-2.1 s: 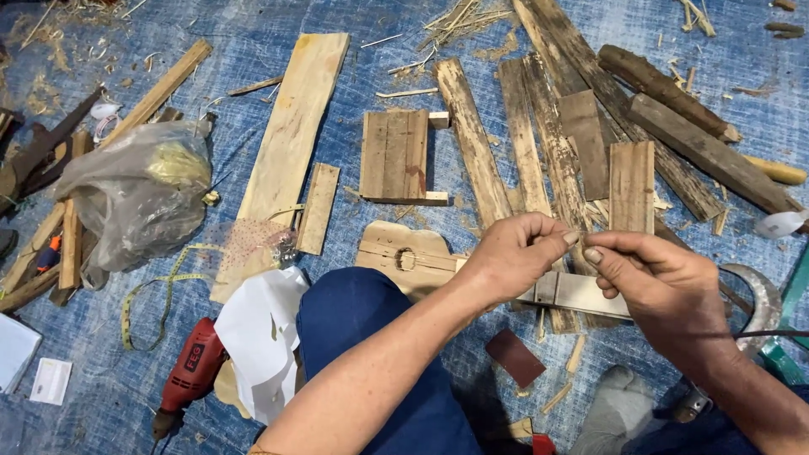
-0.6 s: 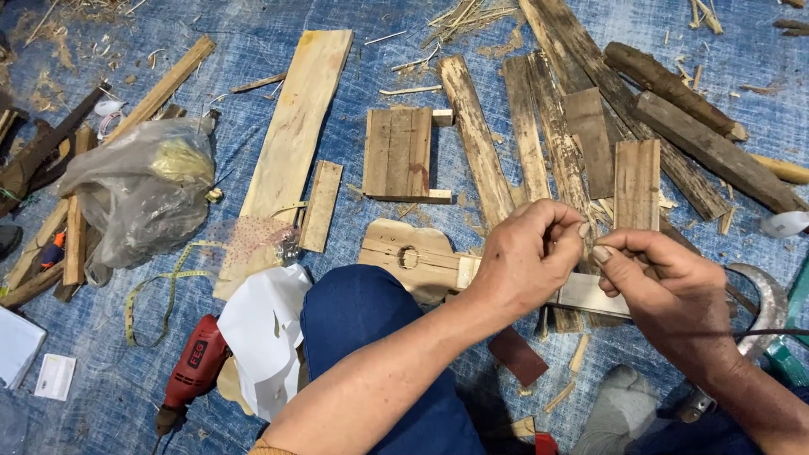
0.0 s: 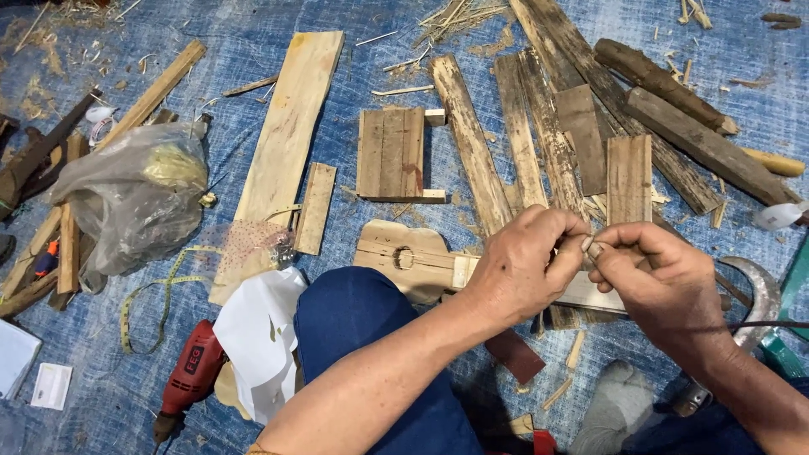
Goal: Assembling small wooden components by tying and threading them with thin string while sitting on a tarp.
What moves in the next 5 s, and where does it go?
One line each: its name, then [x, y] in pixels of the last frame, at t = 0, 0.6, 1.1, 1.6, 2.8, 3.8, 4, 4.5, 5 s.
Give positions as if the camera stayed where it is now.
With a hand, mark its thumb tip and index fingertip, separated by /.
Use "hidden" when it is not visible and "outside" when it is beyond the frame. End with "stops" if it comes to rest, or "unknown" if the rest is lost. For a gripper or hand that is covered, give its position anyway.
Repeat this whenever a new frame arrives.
thin pale string: [590, 243] [590, 243] [591, 242] [587, 244] [583, 252] [591, 234] stops
left hand: [577, 244]/[580, 236] [574, 248]/[577, 242] [575, 249]/[577, 247] [571, 251]/[571, 245] [566, 253]/[567, 252] [562, 235]/[567, 234] [564, 234]/[569, 234] [557, 231]/[562, 225] [559, 229]/[563, 223]
right hand: [602, 258]/[596, 251] [604, 261]/[612, 252] [606, 262]/[611, 235] [603, 267]/[598, 232] [602, 266]/[604, 257] [620, 250]/[619, 247] [623, 247]/[619, 248] [639, 236]/[636, 239] [634, 242]/[631, 247]

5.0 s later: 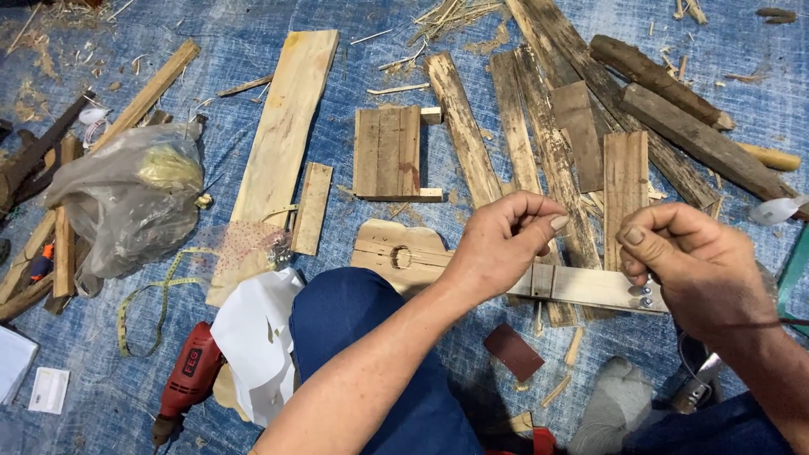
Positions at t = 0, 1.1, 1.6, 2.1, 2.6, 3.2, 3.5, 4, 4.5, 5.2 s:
thin pale string: [594, 226] [556, 215] [556, 217] [536, 230] [547, 219] [541, 228] [544, 235] [547, 238] [543, 232] [537, 235]
left hand: [556, 225]/[560, 219] [532, 208]/[540, 200] [534, 227]/[542, 218] [515, 225]/[524, 213] [522, 225]/[530, 219] [526, 231]/[530, 213] [535, 249]/[536, 229] [529, 244]/[536, 237] [523, 232]/[525, 235] [533, 247]/[531, 245]
right hand: [632, 237]/[629, 242] [586, 247]/[576, 231] [600, 235]/[576, 212] [554, 253]/[549, 268] [582, 245]/[571, 211] [559, 247]/[557, 231] [560, 250]/[560, 234] [559, 255]/[557, 237] [569, 242]/[565, 233] [554, 250]/[549, 230]

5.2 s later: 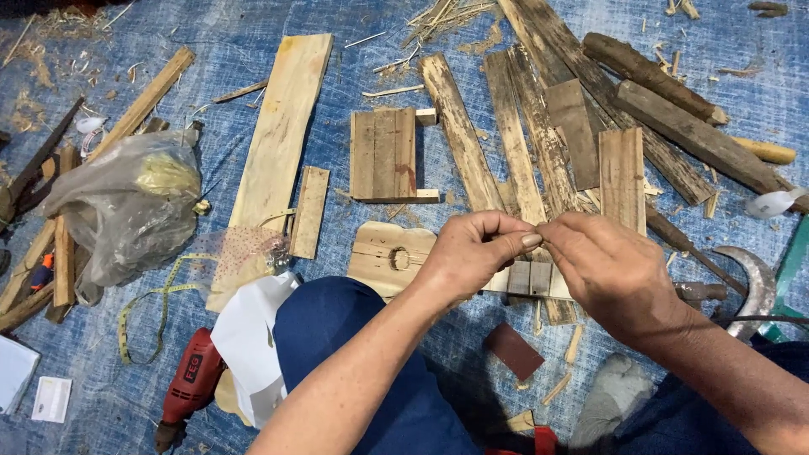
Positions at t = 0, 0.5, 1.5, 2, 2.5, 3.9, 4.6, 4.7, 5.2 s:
thin pale string: [537, 231] [537, 225] [559, 216] [562, 234] [562, 221] [572, 222] [579, 237] [580, 246] [571, 248]
left hand: [534, 243]/[532, 242] [527, 225]/[532, 236] [535, 227]/[543, 238] [555, 248]/[561, 250] [538, 224]/[552, 225] [551, 240]/[557, 239] [564, 249]/[570, 245] [565, 254]/[573, 251] [560, 245]/[569, 242]
right hand: [555, 246]/[549, 226] [551, 247]/[546, 225] [585, 223]/[577, 213] [585, 238]/[574, 227] [587, 232]/[580, 217] [601, 228]/[592, 213] [595, 233]/[586, 218] [595, 237]/[587, 221] [580, 261]/[577, 253]

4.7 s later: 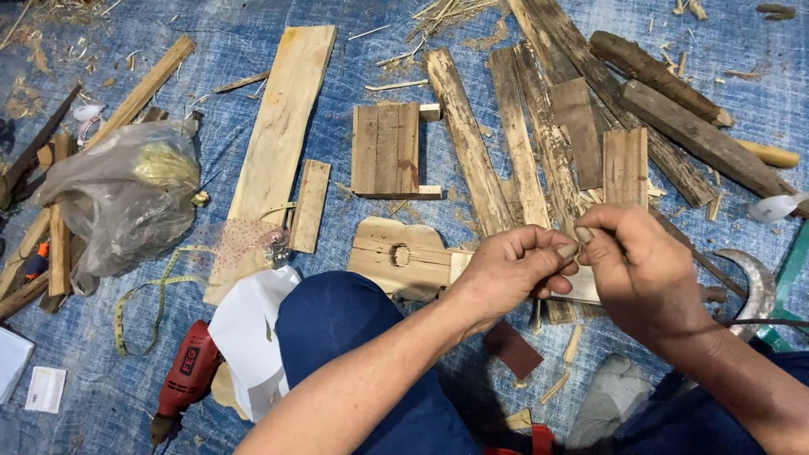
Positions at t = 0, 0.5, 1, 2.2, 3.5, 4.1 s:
left hand: [564, 256]/[572, 253] [559, 247]/[568, 244] [545, 223]/[557, 229] [559, 257]/[568, 221] [562, 240]/[567, 241] [575, 254]/[582, 247]
right hand: [594, 239]/[587, 224] [580, 263]/[577, 255] [588, 285]/[571, 271] [588, 280]/[579, 265] [614, 266]/[605, 246] [622, 257]/[605, 244]

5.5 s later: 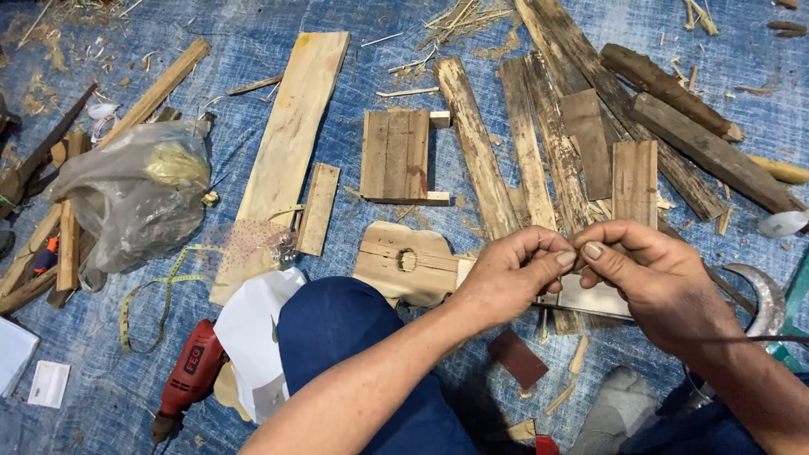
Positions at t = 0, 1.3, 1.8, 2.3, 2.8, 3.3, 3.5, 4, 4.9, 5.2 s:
thin pale string: [578, 252] [573, 252] [580, 236] [548, 250] [544, 251] [549, 256] [552, 261] [571, 246] [568, 241] [564, 239]
left hand: [566, 262]/[569, 261] [553, 263]/[559, 268] [550, 240]/[564, 241] [547, 229]/[566, 230] [533, 224]/[548, 223] [523, 224]/[540, 219] [525, 222]/[542, 224] [545, 243]/[550, 243] [544, 252]/[552, 242] [539, 256]/[553, 242]
right hand: [592, 257]/[578, 246] [595, 259]/[585, 244] [611, 248]/[612, 222] [551, 270]/[552, 237] [564, 272]/[557, 257] [571, 279]/[570, 272] [576, 287]/[576, 287] [600, 260]/[601, 265] [595, 257]/[595, 268] [592, 240]/[577, 240]

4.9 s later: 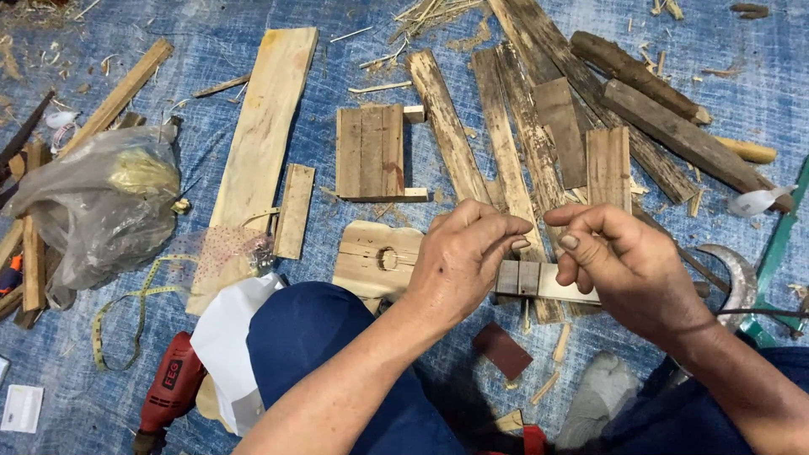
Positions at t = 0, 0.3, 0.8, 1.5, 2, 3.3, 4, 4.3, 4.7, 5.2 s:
thin pale string: [541, 230] [536, 228] [537, 236] [536, 239] [534, 242] [530, 245] [529, 235] [545, 236] [535, 240] [536, 246]
left hand: [518, 242]/[525, 231] [512, 246]/[525, 232] [512, 246]/[527, 233] [521, 249]/[526, 244] [526, 253]/[528, 249] [532, 258]/[523, 261] [521, 248]/[526, 250] [521, 243]/[527, 249] [520, 241]/[528, 248] [526, 251]/[529, 264]
right hand: [569, 244]/[569, 255] [564, 227]/[551, 228] [549, 227]/[546, 236] [545, 229]/[546, 234] [539, 234]/[541, 240] [536, 240]/[540, 245] [543, 230]/[544, 238] [574, 234]/[581, 242] [559, 267]/[542, 236] [552, 260]/[534, 237]

